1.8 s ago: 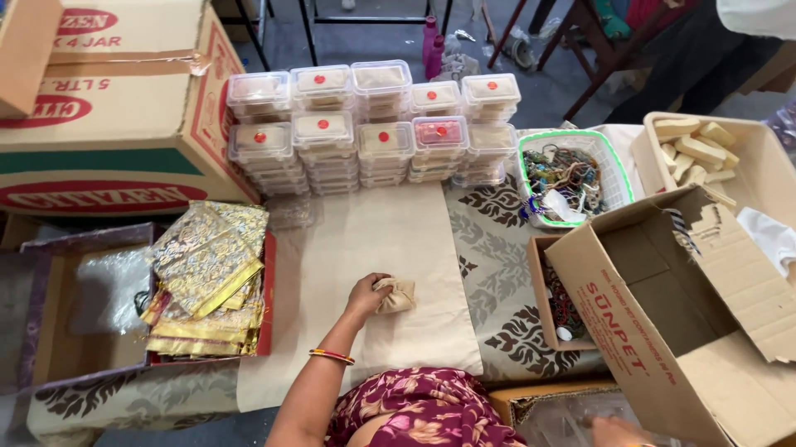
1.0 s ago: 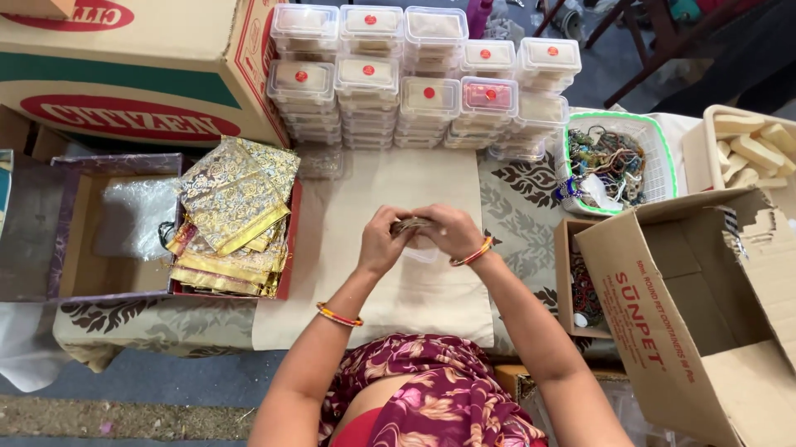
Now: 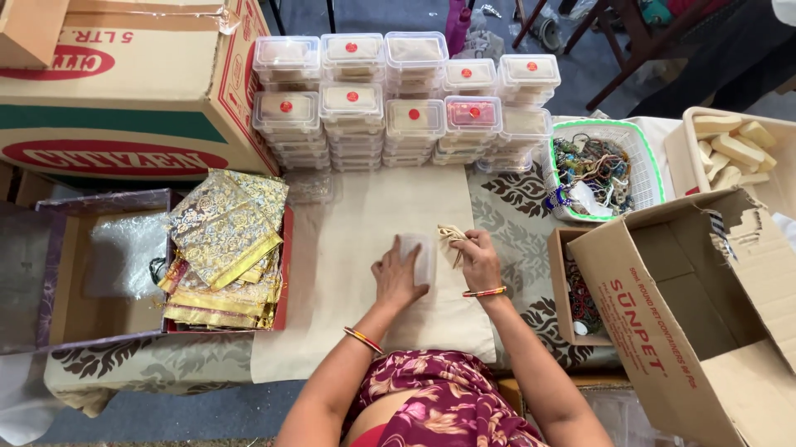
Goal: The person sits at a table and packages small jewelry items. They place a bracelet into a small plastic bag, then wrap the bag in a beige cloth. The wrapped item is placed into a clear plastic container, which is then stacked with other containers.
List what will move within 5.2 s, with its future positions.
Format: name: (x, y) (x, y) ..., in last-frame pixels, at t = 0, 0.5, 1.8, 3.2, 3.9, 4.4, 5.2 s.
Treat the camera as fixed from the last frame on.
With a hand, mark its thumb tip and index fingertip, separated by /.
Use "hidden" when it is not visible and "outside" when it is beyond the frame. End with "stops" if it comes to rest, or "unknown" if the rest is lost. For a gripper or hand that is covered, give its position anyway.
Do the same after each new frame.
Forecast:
folded beige cloth bundle: (451, 242) (433, 240) (419, 256) (413, 262) (408, 259) hidden hidden
clear plastic container with lid: (417, 258) (408, 258) (414, 267) (414, 251) (409, 262) (415, 260) (368, 259)
left hand: (426, 288)/(411, 244) (411, 277)/(400, 241) (422, 271)/(406, 253) (398, 275)/(403, 258) (396, 268)/(381, 245) (405, 261)/(403, 246) (361, 256)/(361, 248)
right hand: (463, 245)/(454, 241) (437, 273)/(437, 255) (428, 276)/(432, 267) (415, 285)/(413, 275) (418, 284)/(419, 256) (426, 272)/(429, 242) (390, 257)/(386, 242)

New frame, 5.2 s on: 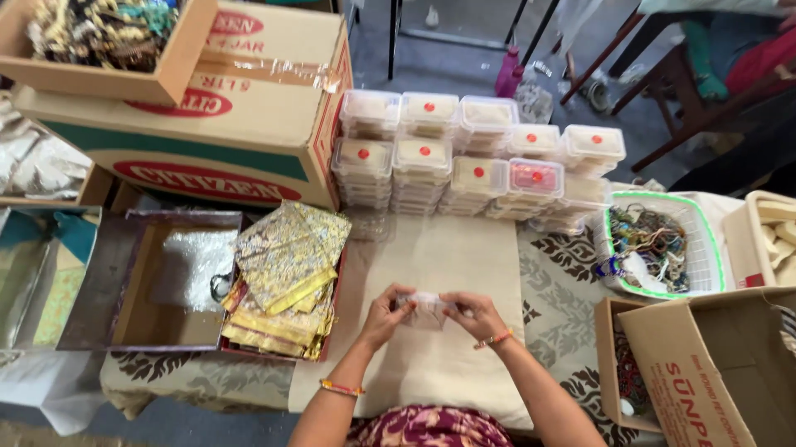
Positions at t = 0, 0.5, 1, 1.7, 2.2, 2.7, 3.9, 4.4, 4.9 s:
clear plastic container with lid: (425, 309) (412, 257) (460, 287) (502, 308) (610, 195) (597, 191) stops
brown beaded bracelet: hidden hidden hidden hidden hidden hidden (708, 204) (483, 295) (486, 315)
left hand: (417, 303)/(417, 295) (404, 265)/(398, 238) (444, 296)/(441, 272) (475, 330)/(469, 288) (410, 346)/(411, 295) (408, 351)/(410, 297) (444, 322)/(441, 290) (466, 261)/(474, 268) (476, 298)/(481, 300)
right hand: (445, 308)/(442, 293) (439, 272)/(447, 232) (482, 300)/(497, 247) (521, 305)/(522, 280) (620, 211)/(630, 201) (634, 219)/(646, 204) (715, 205)/(716, 201) (502, 282)/(506, 281) (485, 298)/(490, 293)

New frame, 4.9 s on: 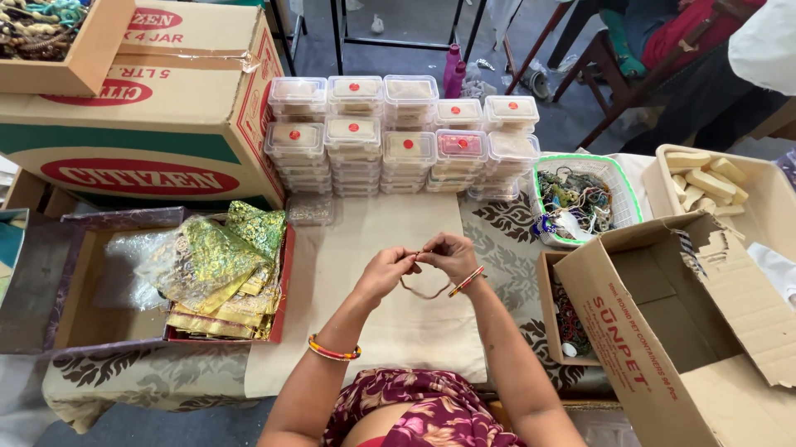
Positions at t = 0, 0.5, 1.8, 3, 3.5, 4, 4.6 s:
brown beaded bracelet: (423, 272) (412, 261) (414, 263) (402, 261) (439, 282) stops
green and gold brocade cloth pieces: (219, 255) (219, 255) (219, 255) (219, 255) (215, 249) (251, 248) (244, 254)
left hand: (412, 257)/(418, 259) (411, 241)/(419, 247) (410, 256)/(416, 261) (400, 258)/(401, 260) (253, 235)/(208, 221) (266, 245)/(238, 229) (154, 289)/(132, 280)
right hand: (421, 256)/(425, 251) (418, 257)/(418, 257) (421, 253)/(424, 254) (411, 259)/(410, 254) (440, 275)/(443, 273) stops

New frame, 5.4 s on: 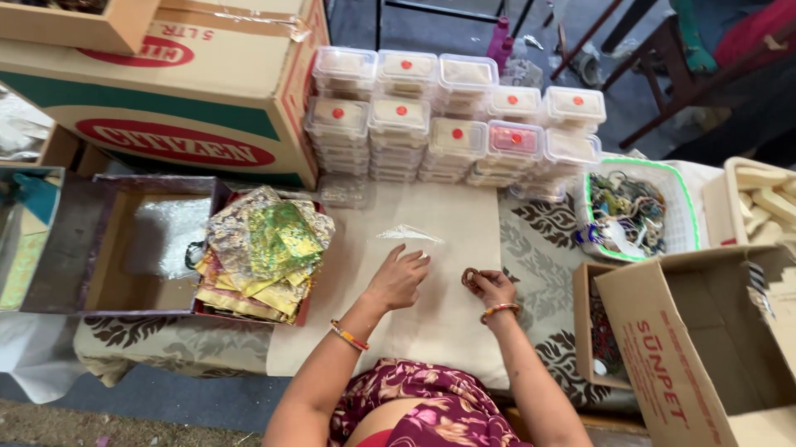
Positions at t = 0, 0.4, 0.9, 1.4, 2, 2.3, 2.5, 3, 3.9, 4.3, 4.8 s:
brown beaded bracelet: (470, 278) (440, 288) (438, 295) (442, 285) (438, 303) (434, 304) (442, 297) (446, 275) (440, 259) (430, 269) (435, 259)
small clear plastic bag: (409, 241) (423, 278) (425, 269) (427, 250) (414, 247) (416, 257) (414, 262) (438, 255) (443, 253) (449, 238) (462, 250)
left hand: (411, 283)/(420, 272) (423, 296)/(428, 288) (417, 271)/(411, 265) (408, 273)/(418, 264) (411, 283)/(411, 277) (418, 280)/(417, 278) (431, 272)/(424, 271) (429, 269)/(439, 260) (440, 260)/(443, 248) (413, 256)/(414, 243) (415, 236)/(429, 234)
right hand: (476, 274)/(480, 272) (445, 284)/(444, 276) (441, 290)/(438, 281) (447, 281)/(446, 272) (441, 296)/(440, 285) (438, 302)/(435, 284) (442, 298)/(437, 280) (450, 277)/(454, 268) (439, 275)/(440, 264) (458, 257)/(454, 251) (473, 271)/(476, 240)

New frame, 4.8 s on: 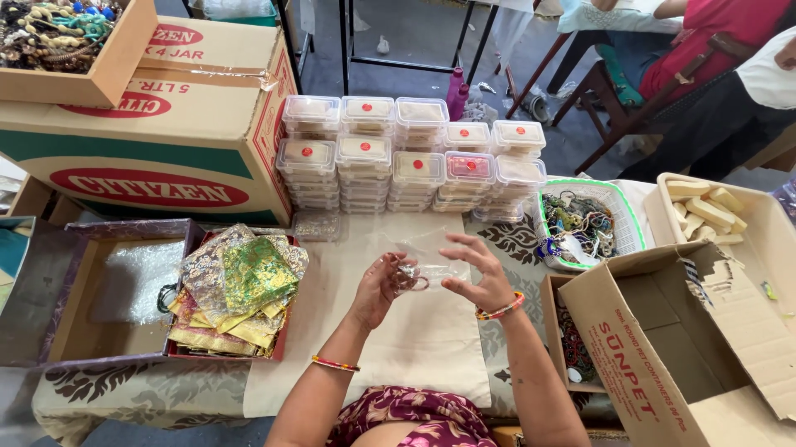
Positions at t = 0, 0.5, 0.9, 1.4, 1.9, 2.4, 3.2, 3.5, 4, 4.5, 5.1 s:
brown beaded bracelet: (409, 279) (420, 285) (419, 283) (414, 287) (417, 295) (417, 294) (419, 294) (414, 287) (420, 283) (412, 295) (413, 283)
small clear plastic bag: (433, 267) (438, 254) (445, 255) (431, 268) (437, 278) (443, 273) (445, 279) (429, 273) (435, 254) (440, 275) (433, 261)
left hand: (390, 259)/(402, 256) (404, 271)/(413, 249) (418, 279)/(418, 254) (401, 256)/(424, 258) (410, 259)/(433, 260) (413, 269)/(432, 268) (413, 270)/(430, 265) (412, 276)/(422, 268) (409, 265)/(419, 258) (417, 285)/(421, 269) (407, 271)/(412, 270)
right hand: (443, 284)/(443, 256) (457, 269)/(456, 259) (475, 271)/(473, 267) (458, 296)/(448, 284) (451, 298)/(440, 289) (450, 298)/(431, 273) (442, 311)/(427, 276) (468, 300)/(448, 279) (471, 264)/(473, 253) (482, 245)/(480, 235) (459, 269)/(459, 255)

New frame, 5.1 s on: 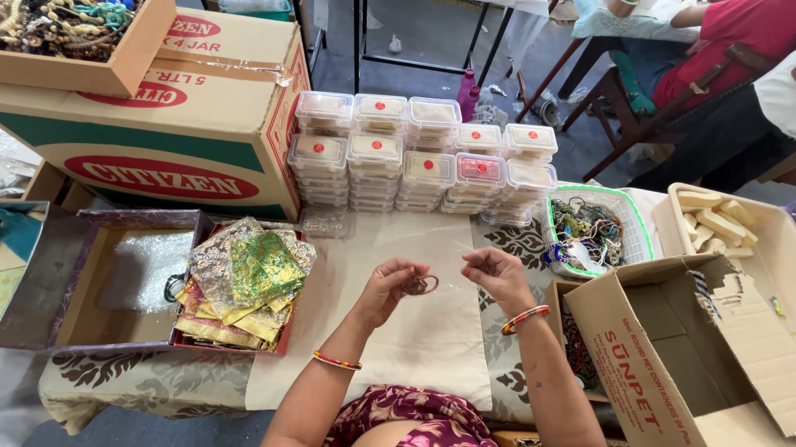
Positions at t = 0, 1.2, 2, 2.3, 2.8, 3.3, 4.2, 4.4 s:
brown beaded bracelet: (418, 284) (421, 285) (416, 284) (408, 273) (443, 273) (440, 275) (429, 278) (432, 278)
small clear plastic bag: (439, 263) (442, 260) (450, 276) (449, 261) (471, 249) (466, 257) (462, 270) (464, 270)
left hand: (413, 273)/(418, 271) (417, 274)/(423, 264) (410, 265)/(419, 261) (403, 263)/(411, 260) (424, 267)/(432, 269) (426, 277)/(432, 256) (419, 270)/(423, 269) (412, 273)/(419, 276)
right hand: (465, 272)/(466, 259) (473, 266)/(469, 261) (475, 273)/(470, 266) (500, 270)/(487, 242) (457, 268)/(457, 263) (457, 268)/(460, 262) (466, 266)/(465, 258) (468, 266)/(467, 258)

